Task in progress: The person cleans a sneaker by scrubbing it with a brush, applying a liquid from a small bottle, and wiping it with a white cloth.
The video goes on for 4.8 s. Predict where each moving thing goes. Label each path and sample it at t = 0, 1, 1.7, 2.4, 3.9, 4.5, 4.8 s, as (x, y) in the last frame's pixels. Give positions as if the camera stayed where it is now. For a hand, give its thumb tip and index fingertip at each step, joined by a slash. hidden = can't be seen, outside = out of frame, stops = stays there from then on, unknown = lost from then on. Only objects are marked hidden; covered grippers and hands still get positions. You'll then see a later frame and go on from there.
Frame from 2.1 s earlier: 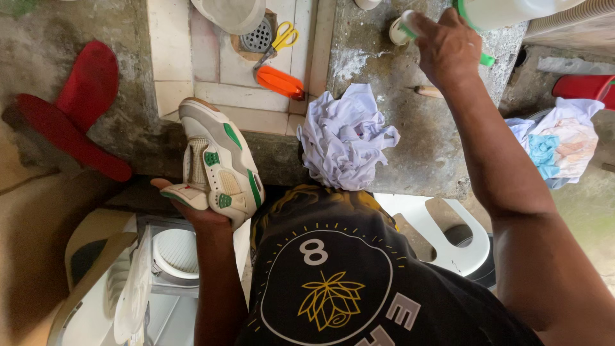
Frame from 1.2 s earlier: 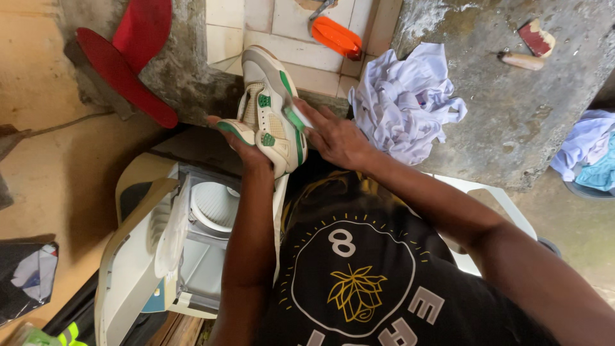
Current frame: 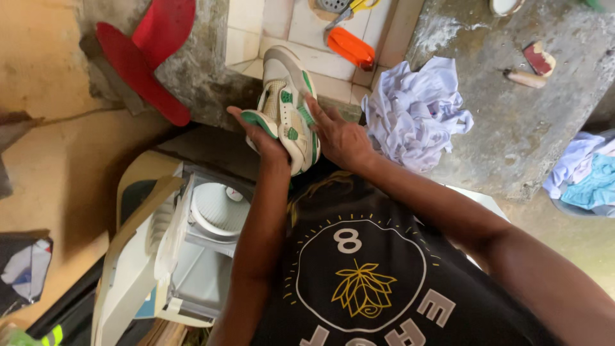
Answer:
white and green sneaker: (288, 109) (288, 110) (288, 110) (290, 113) (289, 103) (275, 128) (286, 126)
green scrub brush: (309, 115) (291, 73) (304, 92) (497, 114) (541, 127) stops
crumpled white cloth: (415, 115) (415, 115) (415, 115) (415, 115) (410, 158) (483, 148) (483, 148)
left hand: (229, 111)/(269, 91) (231, 113)/(268, 96) (231, 114)/(268, 95) (226, 123)/(270, 104) (217, 120)/(219, 92) (207, 140)/(247, 115) (223, 130)/(258, 108)
right hand: (313, 127)/(309, 88) (297, 90)/(296, 46) (303, 114)/(298, 72) (490, 120)/(513, 92) (422, 165)/(425, 134) (553, 80)/(560, 78) (543, 68)/(564, 56)

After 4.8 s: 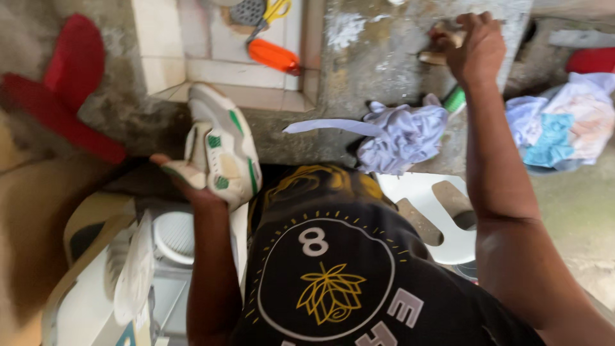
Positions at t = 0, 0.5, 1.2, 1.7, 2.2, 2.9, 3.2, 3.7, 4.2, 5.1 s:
white and green sneaker: (223, 146) (226, 141) (222, 147) (227, 142) (226, 143) (231, 139) (233, 139) (232, 140) (232, 137) (237, 140)
red and cream sandpaper piece: (445, 35) (357, 75) (314, 111) hidden hidden (338, 106) stops
small red sandpaper piece: hidden hidden hidden hidden hidden (234, 109) (227, 107) (237, 117) (243, 106) (241, 120)
left hand: (155, 165)/(189, 135) (166, 165)/(193, 135) (168, 165)/(196, 132) (168, 160)/(193, 134) (167, 163)/(203, 134) (168, 159)/(205, 129) (169, 158)/(207, 132) (169, 158)/(207, 131) (171, 160)/(203, 137) (173, 160)/(200, 146)
right hand: (445, 41)/(460, 27) (358, 64)/(354, 71) (309, 116)/(316, 122) (314, 92)/(317, 77) (295, 76)/(291, 58) (239, 111)/(246, 113) (232, 109)/(240, 111) (239, 116)/(245, 117) (248, 109)/(245, 109) (237, 112)/(235, 109)

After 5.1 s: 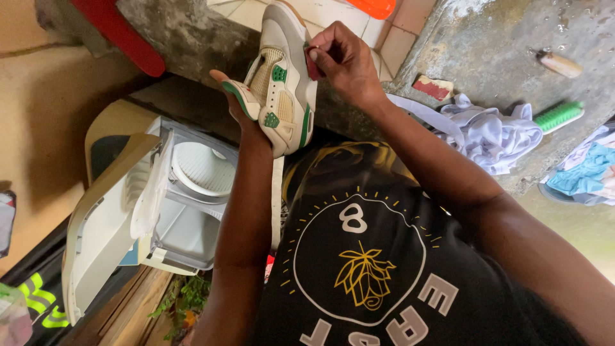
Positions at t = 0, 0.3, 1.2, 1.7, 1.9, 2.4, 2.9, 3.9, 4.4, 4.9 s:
small red sandpaper piece: (313, 63) (309, 66) (306, 63) (310, 73) (307, 63) (309, 69) (307, 68) (308, 73) (376, 25) (435, 56)
left hand: (213, 80)/(241, 72) (214, 79)/(247, 68) (212, 79)/(254, 67) (212, 80)/(244, 62) (211, 81)/(258, 61) (212, 75)/(247, 63) (212, 75)/(247, 63) (213, 74)/(247, 64) (205, 81)/(250, 57) (209, 75)/(271, 57)
right hand: (312, 51)/(312, 47) (306, 53)/(308, 53) (307, 48)/(308, 51) (308, 58)/(311, 58) (306, 47)/(309, 50) (306, 55)/(307, 56) (306, 51)/(307, 52) (306, 53)/(308, 52) (374, 5)/(376, 14) (439, 37)/(443, 34)

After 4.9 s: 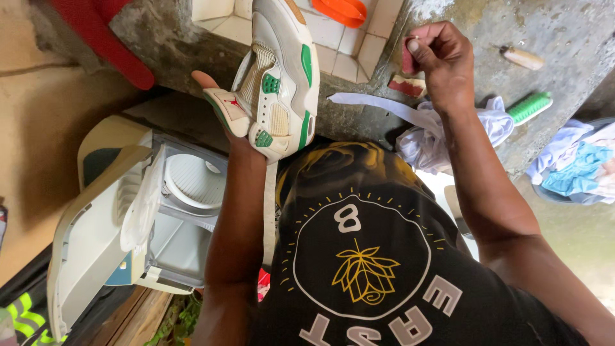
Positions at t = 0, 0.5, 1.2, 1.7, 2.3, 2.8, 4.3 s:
small red sandpaper piece: (409, 58) (342, 82) (292, 71) (289, 70) (287, 63) (291, 70) (291, 68)
left hand: (201, 85)/(258, 66) (208, 102)/(233, 77) (208, 102)/(248, 81) (210, 101)/(250, 85) (212, 101)/(250, 79) stops
right hand: (412, 41)/(415, 37) (345, 69)/(347, 71) (292, 58)/(295, 60) (288, 55)/(293, 57) (286, 47)/(290, 47) (291, 52)/(294, 55) (289, 52)/(294, 54)

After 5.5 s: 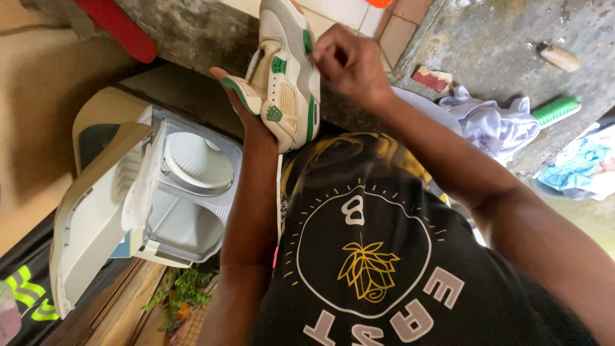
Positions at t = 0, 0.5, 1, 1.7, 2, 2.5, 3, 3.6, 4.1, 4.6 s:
white and green sneaker: (286, 74) (286, 69) (289, 67) (254, 66) (254, 64) (237, 66) (237, 64) (236, 62) (236, 54) (240, 64)
green scrub brush: (553, 112) (553, 112) (553, 112) (553, 112) (553, 112) (553, 112) (553, 112) (590, 129) (315, 91) (246, 37)
small red sandpaper piece: (319, 65) (442, 61) (426, 55) stops
left hand: (214, 77)/(265, 55) (210, 87)/(217, 55) (198, 61)/(257, 41) (177, 27)/(222, 16) (179, 25)/(222, 16) (159, 39)/(193, 40) (162, 44)/(199, 40) (156, 45)/(193, 25) (158, 49)/(207, 33) (160, 49)/(219, 30)
right hand: (320, 50)/(322, 56) (448, 47)/(454, 47) (372, 98)/(353, 72) (386, 106)/(386, 92) (397, 110)/(395, 94) (538, 56)/(545, 40) (542, 66)/(557, 86) (579, 118)/(590, 104) (324, 100)/(322, 60) (277, 48)/(254, 26)

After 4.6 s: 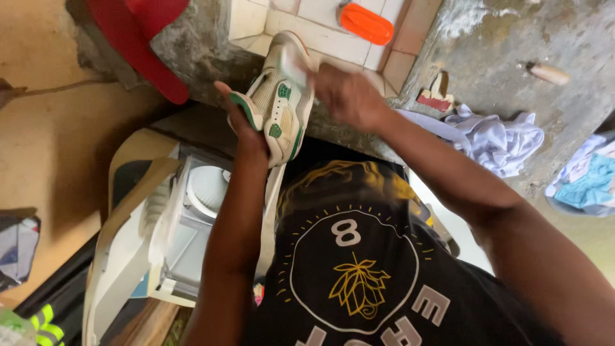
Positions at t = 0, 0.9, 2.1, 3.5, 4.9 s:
white and green sneaker: (282, 98) (279, 93) (245, 85) (305, 108) (278, 136)
green scrub brush: (303, 72) hidden (387, 109) (346, 64) (315, 110)
left hand: (218, 87)/(265, 71) (207, 79)/(254, 63) (188, 34)/(229, 33) (263, 92)/(303, 88) (342, 142)/(324, 123)
right hand: (318, 83)/(299, 66) outside/(340, 8) (390, 69)/(388, 33) (358, 88)/(339, 51) (328, 112)/(322, 80)

